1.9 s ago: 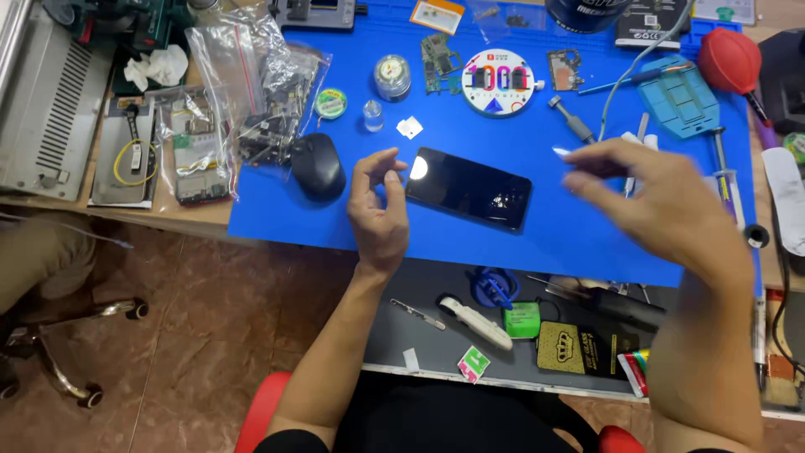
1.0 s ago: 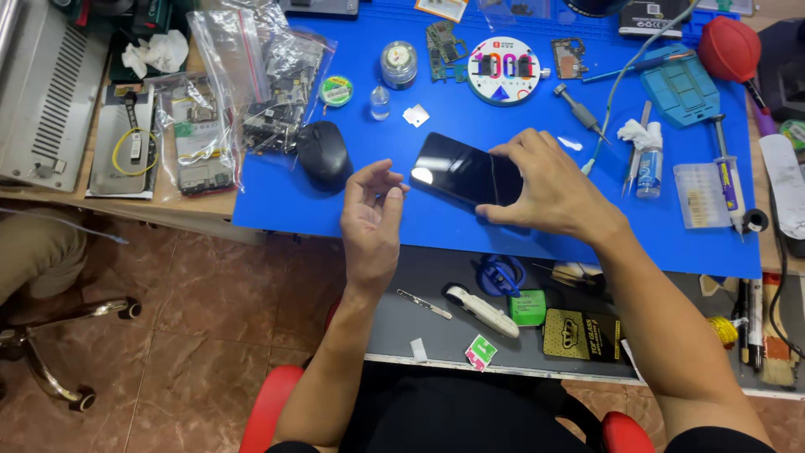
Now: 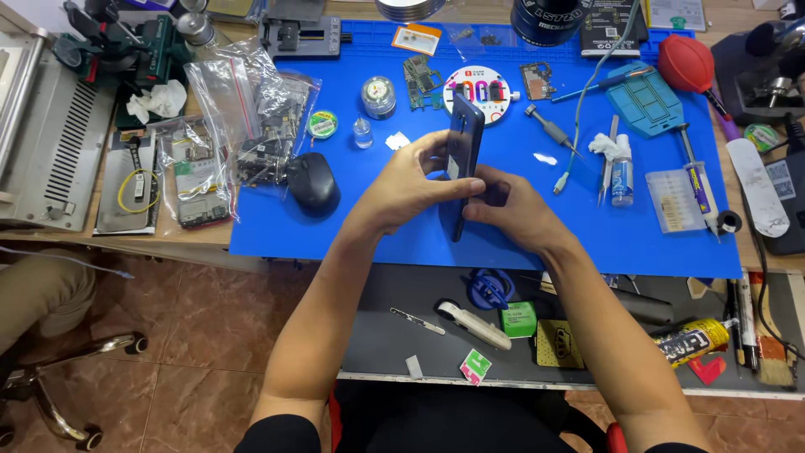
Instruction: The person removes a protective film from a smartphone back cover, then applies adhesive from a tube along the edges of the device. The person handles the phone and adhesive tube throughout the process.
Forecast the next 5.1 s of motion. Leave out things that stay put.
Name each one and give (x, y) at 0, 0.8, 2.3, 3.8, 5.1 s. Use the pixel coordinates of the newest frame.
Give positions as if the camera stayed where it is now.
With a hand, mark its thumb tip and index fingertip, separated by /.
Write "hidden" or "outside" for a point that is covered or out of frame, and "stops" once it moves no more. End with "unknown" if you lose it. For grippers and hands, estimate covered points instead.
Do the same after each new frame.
dark blue smartphone: (464, 164) (468, 164) (449, 173) (450, 181) (364, 178)
left hand: (487, 196)/(470, 141) (484, 205)/(467, 143) (467, 193)/(443, 128) (473, 218)/(450, 139) (312, 172)/(300, 146)
right hand: (468, 217)/(464, 188) (459, 223)/(458, 182) (460, 230)/(455, 182) (458, 246)/(451, 201) (525, 169)/(518, 133)

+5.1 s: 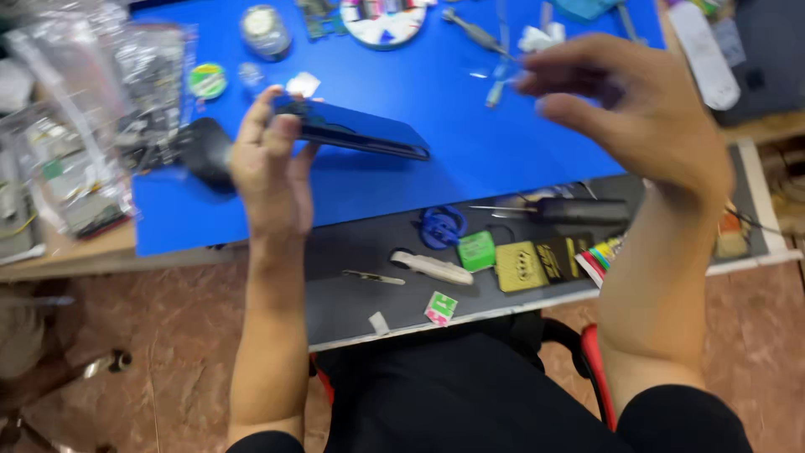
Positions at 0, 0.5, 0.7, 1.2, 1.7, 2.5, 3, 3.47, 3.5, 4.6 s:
dark blue smartphone: (352, 131) (264, 138) (266, 142) (344, 136) (402, 142) (397, 145) (421, 132) (428, 125) stops
yellow and black adhesive tube: (604, 258) (542, 188) (560, 190) (549, 153) (563, 117) (564, 107) (643, 107) (514, 159) (501, 162) (457, 172)
small white tube cap: hidden hidden hidden (544, 53) (459, 68) (516, 73) stops
left hand: (291, 125)/(276, 95) (182, 161)/(197, 140) (185, 166)/(200, 145) (270, 155)/(275, 132) (338, 150)/(341, 129) (331, 160)/(329, 139) (360, 139)/(354, 133) (372, 130)/(367, 128) (371, 130)/(367, 128) (366, 119)/(367, 120)
right hand: (538, 112)/(530, 68) (590, 178)/(553, 156) (590, 227)/(574, 174) (554, 109)/(538, 95) (470, 84)/(481, 84) (569, 150)/(585, 90) (641, 153)/(642, 128) (553, 210)/(564, 163) (539, 216)/(549, 165) (485, 201)/(484, 176)

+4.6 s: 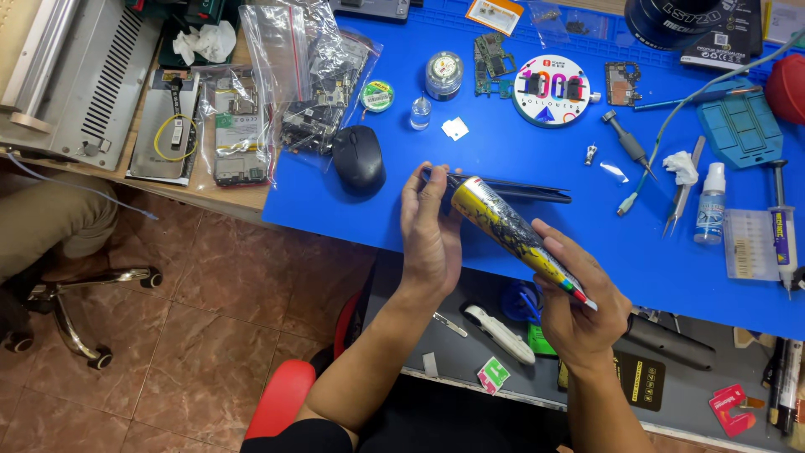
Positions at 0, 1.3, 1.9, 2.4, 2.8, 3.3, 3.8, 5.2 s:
yellow and black adhesive tube: (518, 239) (518, 241) (525, 242) (533, 244) (540, 245) (549, 247) (558, 248) (584, 253)
right hand: (541, 273)/(545, 249) (544, 272)/(546, 257) (547, 276)/(552, 258) (554, 276)/(558, 259) (563, 280)/(565, 261) (570, 280)/(576, 264) (579, 287)/(585, 269) (624, 291)/(622, 271)

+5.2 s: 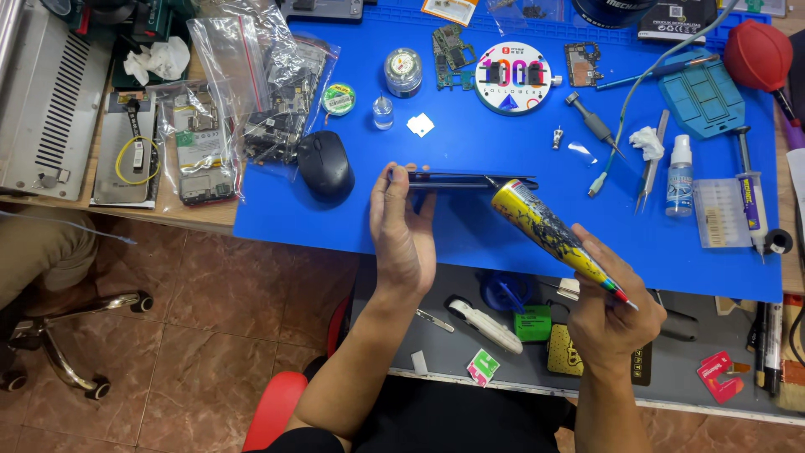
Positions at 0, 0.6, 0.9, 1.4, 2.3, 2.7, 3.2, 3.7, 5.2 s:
dark blue smartphone: (463, 181) (461, 182) (460, 182) (462, 182) (464, 182) (464, 182) (455, 168) (488, 206) (496, 201)
yellow and black adhesive tube: (556, 238) (568, 240) (575, 241) (587, 242) (600, 243) (602, 241) (701, 239) (731, 263) (638, 186)
left hand: (396, 179)/(398, 172) (397, 180)/(398, 171) (397, 180)/(397, 171) (398, 180)/(398, 170) (396, 181)/(396, 171) (395, 180)/(398, 172) (454, 215)/(394, 138) (507, 293)/(514, 261) (505, 279)/(528, 269)
right hand: (598, 272)/(593, 252) (607, 273)/(605, 256) (616, 278)/(613, 261) (622, 272)/(624, 256) (635, 273)/(640, 259) (636, 273)/(641, 259) (738, 281)/(727, 253) (767, 297)/(737, 261) (699, 163)/(671, 152)

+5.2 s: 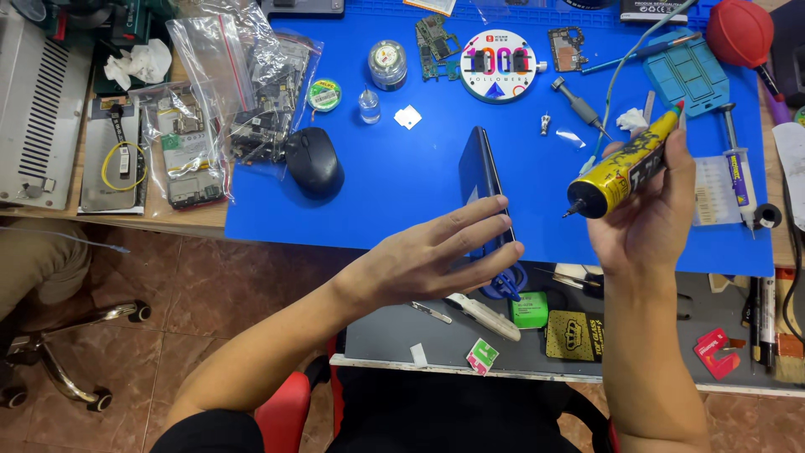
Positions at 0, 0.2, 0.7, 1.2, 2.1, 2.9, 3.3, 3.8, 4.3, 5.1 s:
dark blue smartphone: (484, 189) (485, 190) (487, 196) (485, 195) (483, 195) (479, 198) (479, 199) stops
yellow and black adhesive tube: (625, 167) (617, 156) (573, 137) (560, 141) (542, 140) (516, 124) (508, 110) (498, 91) (489, 69) (481, 43)
left hand: (497, 267)/(520, 256) (501, 267)/(520, 258) (494, 259)/(517, 265) (497, 262)/(517, 267) (496, 264)/(519, 269) (493, 264)/(516, 270) (496, 266)/(515, 269) (493, 268)/(514, 271) (494, 268)/(512, 272) (494, 274)/(508, 276)
right hand: (684, 141)/(657, 133) (675, 126)/(657, 105) (600, 103)/(567, 108) (573, 113)/(562, 104) (540, 114)/(534, 97) (513, 102)/(509, 92) (502, 93)/(499, 77) (493, 74)/(492, 63) (486, 54)/(484, 42) (485, 31)/(489, 24)

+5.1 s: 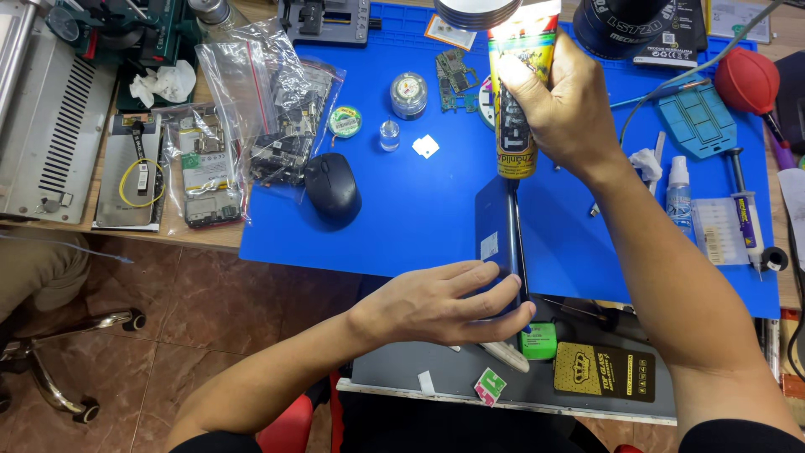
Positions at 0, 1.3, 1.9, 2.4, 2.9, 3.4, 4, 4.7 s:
dark blue smartphone: (499, 242) (500, 236) (500, 190) (499, 187) (500, 179) (507, 175) (507, 175) (419, 147)
yellow and black adhesive tube: (519, 96) (587, 138) (594, 281) (594, 281) (594, 281) (594, 281) (594, 281) (726, 249)
left hand: (515, 311)/(530, 315) (511, 306)/(529, 308) (515, 240)/(520, 156) (519, 238)/(519, 149) (518, 233)/(503, 130) (504, 237)/(499, 156) (503, 226)/(497, 146) (414, 171)/(417, 108)
right hand: (513, 75)/(515, 67) (561, 124)/(582, 125) (569, 231)/(587, 174) (498, 246)/(506, 144) (498, 230)/(504, 143) (508, 237)/(514, 139) (553, 271)/(586, 221) (755, 241)/(704, 203)

